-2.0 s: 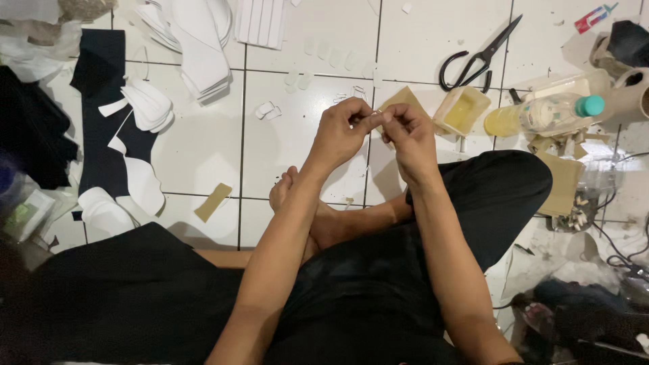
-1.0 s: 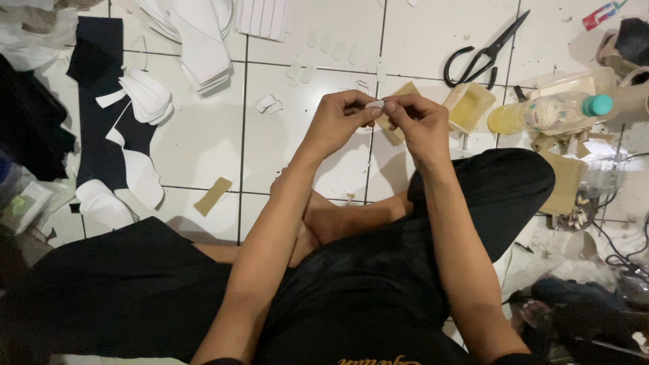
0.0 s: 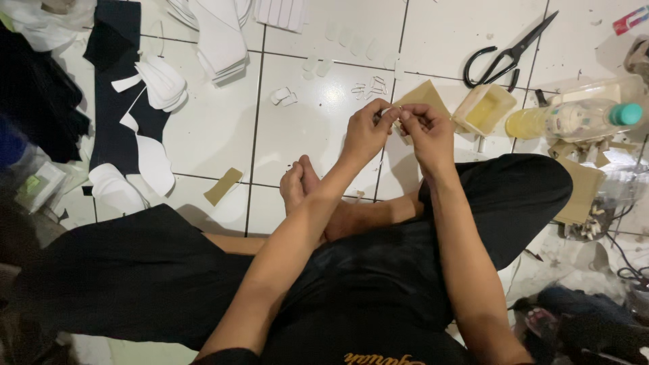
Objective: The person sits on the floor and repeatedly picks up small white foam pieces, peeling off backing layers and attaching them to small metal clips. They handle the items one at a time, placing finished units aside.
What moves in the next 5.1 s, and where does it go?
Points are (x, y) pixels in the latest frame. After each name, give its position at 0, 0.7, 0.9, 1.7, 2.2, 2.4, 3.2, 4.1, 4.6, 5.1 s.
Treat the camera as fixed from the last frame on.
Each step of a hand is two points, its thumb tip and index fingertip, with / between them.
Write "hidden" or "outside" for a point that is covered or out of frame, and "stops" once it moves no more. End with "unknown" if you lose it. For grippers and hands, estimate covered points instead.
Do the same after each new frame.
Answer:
small white foam piece: (309, 65) (309, 65) (311, 62) (337, 67) (362, 69) (381, 70) (394, 84) (405, 71) (402, 79) (397, 78)
small metal clip: hidden hidden hidden hidden (379, 87) (388, 77) (398, 81) (405, 80) (396, 88) (395, 85)
left hand: (397, 110)/(395, 115) (281, 87)/(277, 78) (308, 67)/(302, 63) (334, 76)/(338, 67) (351, 79)/(357, 72) (370, 79)/(371, 73) (381, 95)/(381, 90) (390, 85)/(387, 66) (390, 89)/(391, 84) (390, 87)/(388, 80)
right hand: (405, 113)/(405, 108) (399, 120)/(399, 118) (399, 120)/(396, 118) (356, 93)/(359, 91) (384, 73)/(391, 70) (396, 74)/(405, 68) (399, 85)/(404, 79) (412, 84)/(414, 73) (402, 86)/(407, 78) (402, 81)/(405, 75)

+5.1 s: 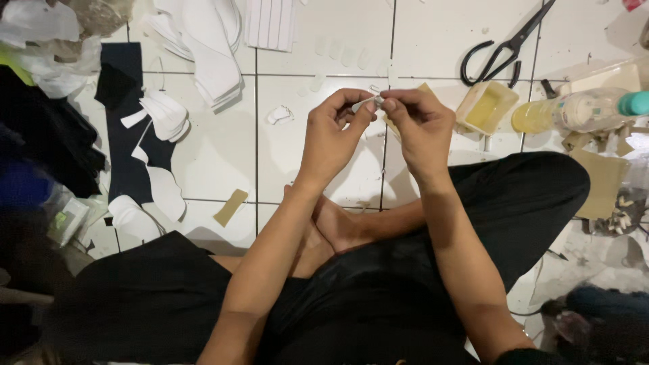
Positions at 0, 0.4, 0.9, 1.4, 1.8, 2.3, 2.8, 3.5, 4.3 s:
small white foam piece: (366, 104) (372, 103) (368, 105) (365, 109) (367, 114) (373, 109) (374, 115) (376, 121) (370, 121)
small metal clip: (378, 100) (385, 101) (379, 102) (380, 107) (381, 113) (383, 107) (383, 114) (387, 123) (381, 125)
left hand: (372, 105)/(371, 97) (376, 106)/(376, 99) (374, 104)/(373, 98) (377, 121)/(378, 92) (380, 121)/(385, 99) (384, 119)/(386, 91) (380, 118)/(375, 104) (384, 126)/(383, 111) (380, 124)/(375, 112)
right hand: (385, 96)/(389, 89) (394, 94)/(395, 94) (388, 95)/(387, 96) (381, 110)/(381, 110) (385, 111)/(386, 114) (391, 105)/(392, 109) (376, 123)/(383, 106) (379, 132)/(384, 118) (384, 123)/(382, 116)

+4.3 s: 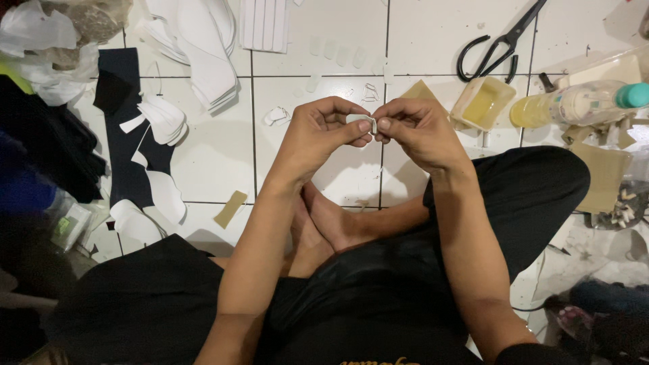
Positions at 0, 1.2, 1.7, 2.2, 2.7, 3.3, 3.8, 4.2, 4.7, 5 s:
small white foam piece: (362, 122) (364, 105) (369, 112) (367, 110) (372, 118) (373, 118) (372, 115) (367, 111) (365, 111) (356, 111)
small metal clip: (373, 126) (373, 107) (373, 114) (368, 112) (376, 118) (377, 117) (377, 114) (373, 111) hidden hidden
left hand: (371, 125)/(367, 113) (367, 111)/(358, 86) (369, 118)/(364, 111) (363, 108)/(360, 107) (369, 110)/(368, 110) (367, 114)/(368, 109) (366, 110)/(358, 90) (365, 110)/(365, 89) (363, 104)/(365, 111) (365, 115)/(359, 115)
right hand: (377, 123)/(375, 117) (379, 108)/(377, 108) (383, 117)/(374, 120) (365, 122)/(369, 116) (380, 115)/(378, 119) (382, 115)/(379, 116) (383, 108)/(377, 114) (379, 106)/(375, 111) (374, 108)/(373, 112) (371, 110)/(368, 114)

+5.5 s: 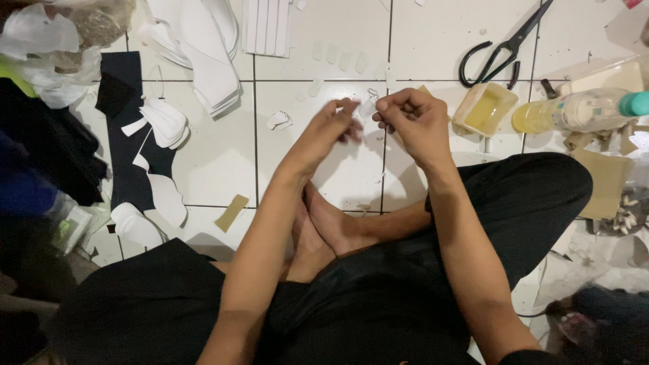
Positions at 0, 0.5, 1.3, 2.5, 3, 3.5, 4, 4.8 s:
small white foam piece: (315, 86) (315, 86) (315, 86) (314, 86) (312, 93) (350, 92) (361, 97) (359, 98)
left hand: (354, 102)/(360, 108) (357, 108)/(362, 108) (368, 104)/(370, 106) (314, 93)/(307, 82) (315, 95)/(312, 89) (347, 99)/(351, 86) (361, 105)/(359, 102) (364, 99)/(364, 96)
right hand: (378, 103)/(381, 105) (370, 110)/(371, 113) (377, 108)/(377, 104) (381, 110)/(384, 105) (353, 121)/(355, 117) (374, 91)/(377, 89) (362, 102)/(370, 87) (372, 97)/(376, 88)

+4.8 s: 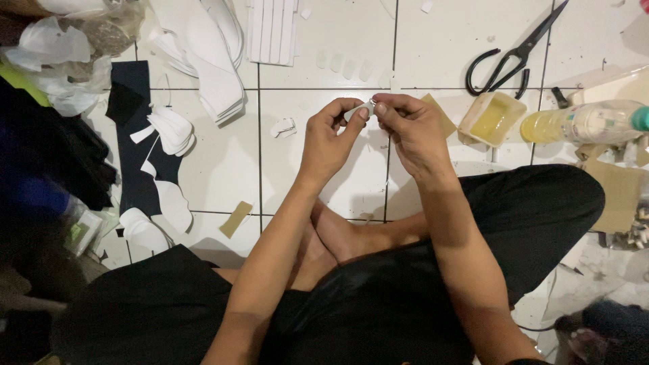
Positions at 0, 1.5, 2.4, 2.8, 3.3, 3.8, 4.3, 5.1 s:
small white foam piece: (357, 112) (362, 113) (359, 112) (365, 112) (365, 124) (368, 124) (355, 121) (364, 144)
small metal clip: (371, 104) (366, 106) (363, 113) (367, 111) (370, 123) (371, 125) (369, 133) (366, 146)
left hand: (363, 111)/(364, 107) (362, 109)/(364, 106) (363, 115)/(360, 102) (364, 115)/(358, 112) (364, 124)/(361, 122) (364, 124)/(358, 123) (361, 126)/(331, 97) (360, 148)/(374, 123)
right hand: (372, 108)/(377, 98) (366, 111)/(371, 104) (367, 115)/(367, 112) (374, 115)/(375, 111) (374, 124)/(372, 128) (377, 126)/(375, 124) (378, 121)/(374, 120) (368, 137)/(366, 126)

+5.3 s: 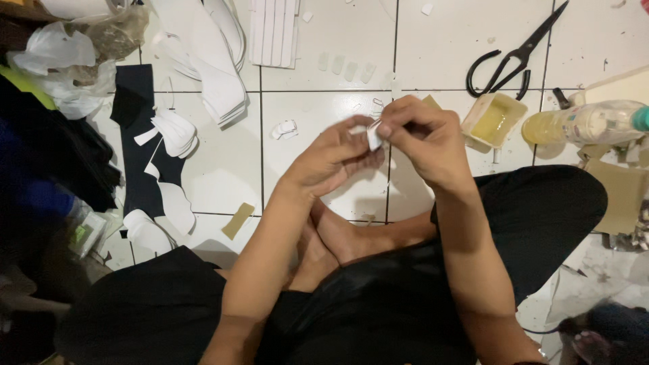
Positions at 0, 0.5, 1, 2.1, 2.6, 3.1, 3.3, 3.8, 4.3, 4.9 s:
small white foam piece: (374, 137) (377, 124) (377, 121) (373, 116) (364, 121) (356, 126) (365, 122) (290, 126) hidden hidden
small metal clip: (376, 126) (378, 125) (377, 122) (374, 105) (367, 112) (361, 123) (369, 119) hidden hidden hidden
left hand: (368, 144)/(375, 124) (376, 127)/(372, 114) (374, 126)/(367, 121) (369, 116)/(365, 112) (359, 115)/(359, 116) (361, 127)/(361, 126) (368, 124)/(369, 120) (287, 125)/(286, 123) (310, 112)/(307, 106) (305, 78)/(314, 71)
right hand: (376, 131)/(379, 127) (375, 128)/(384, 115) (376, 127)/(381, 123) (378, 120)/(381, 116) (372, 123)/(375, 121) (363, 131)/(366, 121) (372, 122)/(374, 117) (395, 112)/(399, 105) (397, 116)/(400, 109) (400, 119)/(397, 115)

